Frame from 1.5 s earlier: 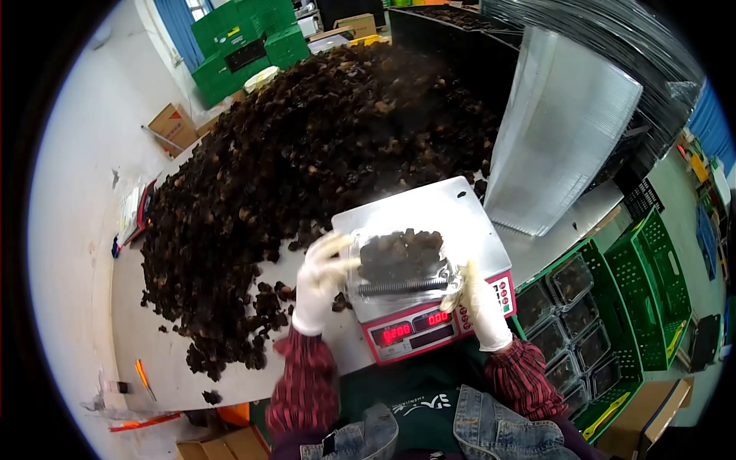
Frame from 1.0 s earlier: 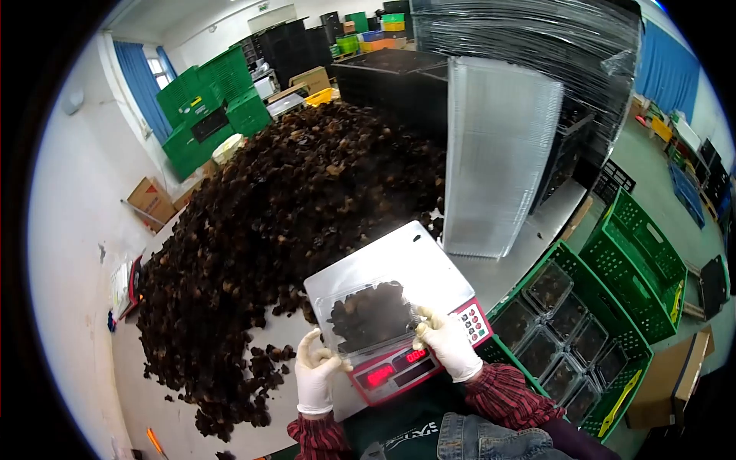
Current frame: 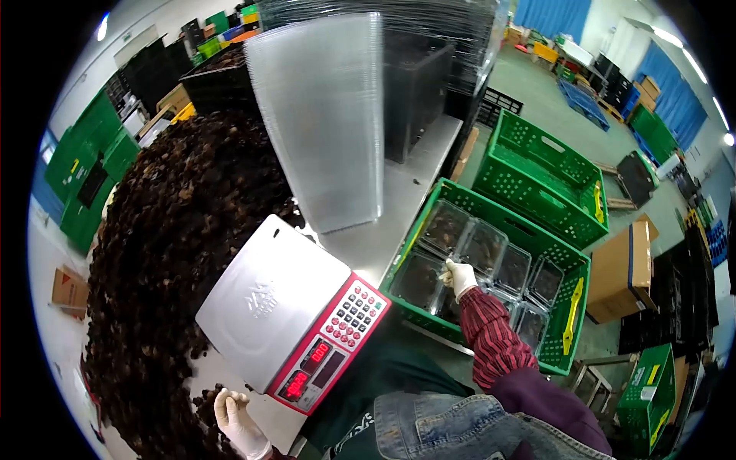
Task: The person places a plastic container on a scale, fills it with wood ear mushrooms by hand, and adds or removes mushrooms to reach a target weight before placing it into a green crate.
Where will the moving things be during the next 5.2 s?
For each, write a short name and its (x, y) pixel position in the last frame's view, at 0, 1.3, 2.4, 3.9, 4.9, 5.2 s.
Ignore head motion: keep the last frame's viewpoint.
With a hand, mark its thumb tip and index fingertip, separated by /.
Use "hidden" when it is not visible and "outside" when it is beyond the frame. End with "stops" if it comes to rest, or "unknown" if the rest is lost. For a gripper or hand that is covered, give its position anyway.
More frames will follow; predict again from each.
clear plastic clamshell container: (457, 301) (442, 307) (442, 307) hidden hidden hidden
clear plastic clamshell container: hidden hidden hidden (262, 284) (270, 278) (253, 309)
handful of wood ear mushrooms: hidden hidden hidden hidden (232, 374) (193, 357)
left hand: (227, 399)/(224, 388) (229, 370)/(215, 355) (168, 348)/(170, 345) outside (220, 385)/(210, 377) (181, 369)/(173, 363)
right hand: (449, 256)/(445, 266) (292, 22)/(332, 27) outside (332, 270)/(343, 275) (327, 269)/(338, 250) (299, 289)/(304, 279)

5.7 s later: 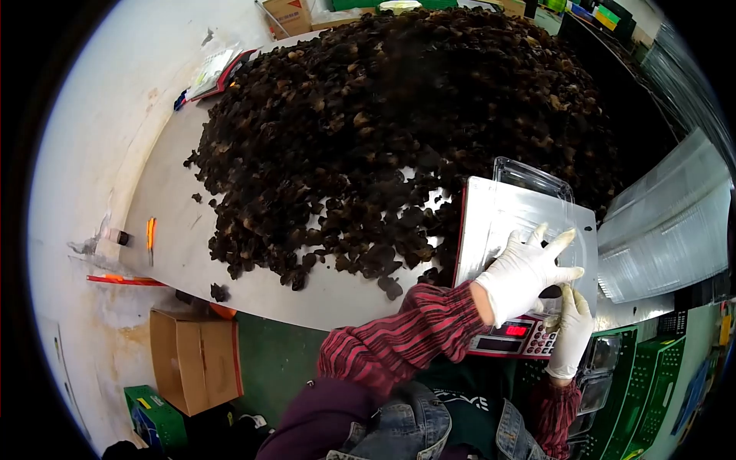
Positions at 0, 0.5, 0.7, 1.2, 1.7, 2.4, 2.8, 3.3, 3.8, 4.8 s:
clear plastic clamshell container: (531, 230) (531, 241) (531, 241) (531, 241) (531, 241) (531, 241) (531, 241) (531, 241) (542, 249) (636, 379)
handful of wood ear mushrooms: (462, 227) (518, 273) (518, 273) (518, 273) hidden hidden hidden hidden hidden hidden
left hand: (538, 301)/(570, 269) (404, 270)/(409, 231) (390, 242)/(396, 229) (543, 274)/(561, 268) (552, 313)/(571, 274) (417, 219)/(423, 206) (521, 263)/(554, 273) (478, 214)/(492, 202) (517, 176)/(507, 142) (491, 283)/(500, 270)
right hand: (569, 291)/(561, 287) (581, 290)/(573, 290) (580, 289)/(576, 287) (573, 287)/(582, 275) (565, 281)/(569, 261) (590, 297)/(594, 287) (587, 297)/(592, 286) (589, 300)/(594, 290) (593, 299)/(593, 291) (619, 418)/(619, 408)

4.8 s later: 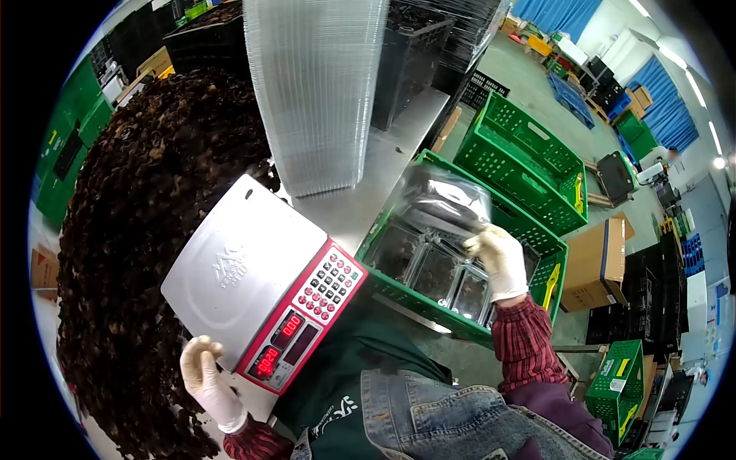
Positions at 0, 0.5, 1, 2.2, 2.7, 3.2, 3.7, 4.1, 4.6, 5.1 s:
clear plastic clamshell container: (443, 202) (463, 284) (419, 337) (419, 337) hidden hidden hidden hidden hidden hidden
clear plastic clamshell container: hidden hidden hidden (192, 110) (202, 287) stops
few wood ear mushroom pieces: hidden hidden hidden (185, 340) (200, 349) (226, 284) (232, 287) (232, 287) (232, 287) hidden
handful of wood ear mushrooms: hidden hidden hidden hidden hidden hidden hidden (185, 356) (237, 284) (235, 301)
left hand: (207, 353)/(200, 339) (196, 376)/(192, 368) (171, 324)/(158, 318) (169, 355)/(170, 351) (191, 367)/(182, 362) (155, 417)/(147, 409) (200, 360)/(176, 345) (174, 353)/(170, 348) (249, 312)/(238, 295) (175, 389)/(170, 381)
right hand: (485, 236)/(473, 231) (475, 252)/(465, 262) outside (252, 147)/(234, 157) (233, 356)/(206, 316) (202, 315)/(200, 300) (246, 246)/(255, 214) (263, 257)/(273, 245) (245, 267)/(251, 254) (255, 249)/(263, 247)

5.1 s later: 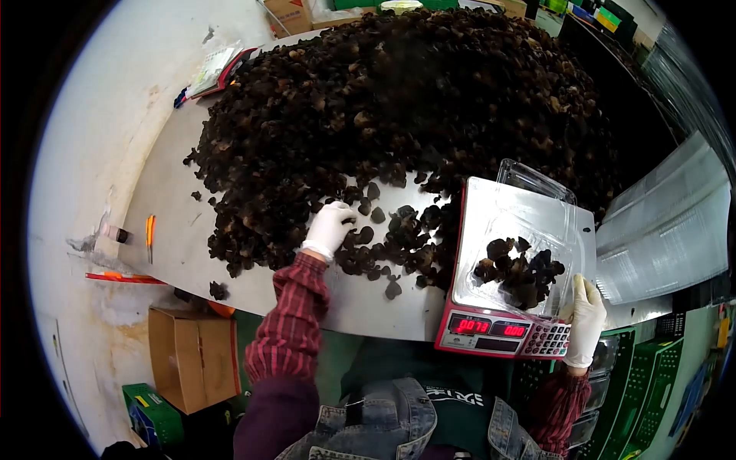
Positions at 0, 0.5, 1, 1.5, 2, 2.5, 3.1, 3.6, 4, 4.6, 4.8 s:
clear plastic clamshell container: (526, 244) (526, 244) (526, 244) (519, 233) (533, 248) (533, 248) (533, 248) (533, 248) (520, 251) (529, 269) (540, 280)
left hand: (347, 220)/(352, 211) (398, 280)/(394, 241) (416, 235)/(420, 222) (523, 306)/(545, 284) (503, 235)/(516, 218) (528, 304)/(548, 273) (426, 302)/(434, 280) (504, 241)/(507, 235) (494, 191)/(494, 170) (471, 292)/(472, 251) (464, 293)/(459, 247)
right hand: (581, 279)/(574, 278) (578, 284)/(574, 282) (566, 290)/(571, 285) (553, 285)/(560, 268) (584, 279)/(588, 264) (543, 285)/(554, 286) (592, 305)/(591, 298) (570, 305)/(573, 297) (550, 296)/(563, 284) (556, 312)/(552, 287) (556, 317)/(553, 287)

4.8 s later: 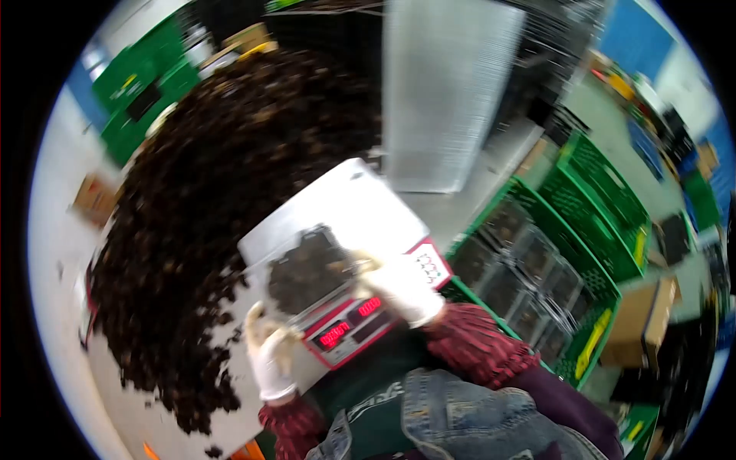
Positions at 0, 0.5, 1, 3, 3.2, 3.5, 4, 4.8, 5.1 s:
clear plastic clamshell container: (308, 274) (529, 245) (550, 348) hidden hidden hidden hidden hidden hidden
clear plastic clamshell container: hidden hidden hidden hidden hidden (328, 231) (328, 250) stops
left hand: (282, 330)/(257, 302) (328, 321)/(312, 295) (261, 336)/(259, 324) unknown
right hand: (363, 279)/(341, 259) (550, 282)/(547, 277) (562, 310)/(559, 312) unknown

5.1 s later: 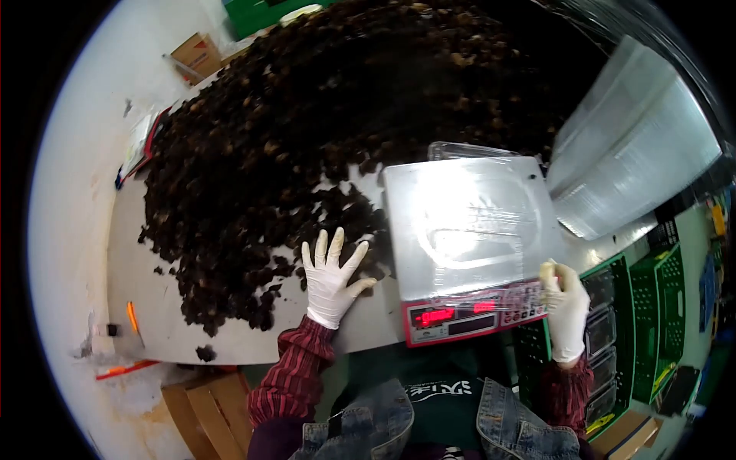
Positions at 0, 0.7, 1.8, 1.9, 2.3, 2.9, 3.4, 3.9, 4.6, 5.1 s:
clear plastic clamshell container: (478, 230) (472, 223) (447, 221) (447, 221) (447, 221) (447, 221) (447, 221) (447, 221) (447, 221) (459, 248)
handful of wood ear mushrooms: hidden (324, 226) (458, 253) (458, 253) (458, 253) hidden hidden hidden hidden hidden
left hand: (364, 274)/(358, 241) (334, 209)/(332, 201) (320, 214)/(306, 190) (343, 236)/(333, 208) (319, 215)/(317, 199) (474, 300)/(498, 240) (392, 215)/(392, 192) (352, 223)/(354, 214) (379, 200)/(381, 185) (400, 265)/(404, 239)
right hand: (543, 269)/(549, 271) (528, 264)/(523, 265) (530, 248)/(525, 252) (531, 248)/(524, 251) (532, 253)/(528, 254) (484, 260)/(497, 224) (529, 243)/(531, 227) (539, 257)/(541, 248) (536, 263)/(538, 251) (539, 268)/(522, 261)

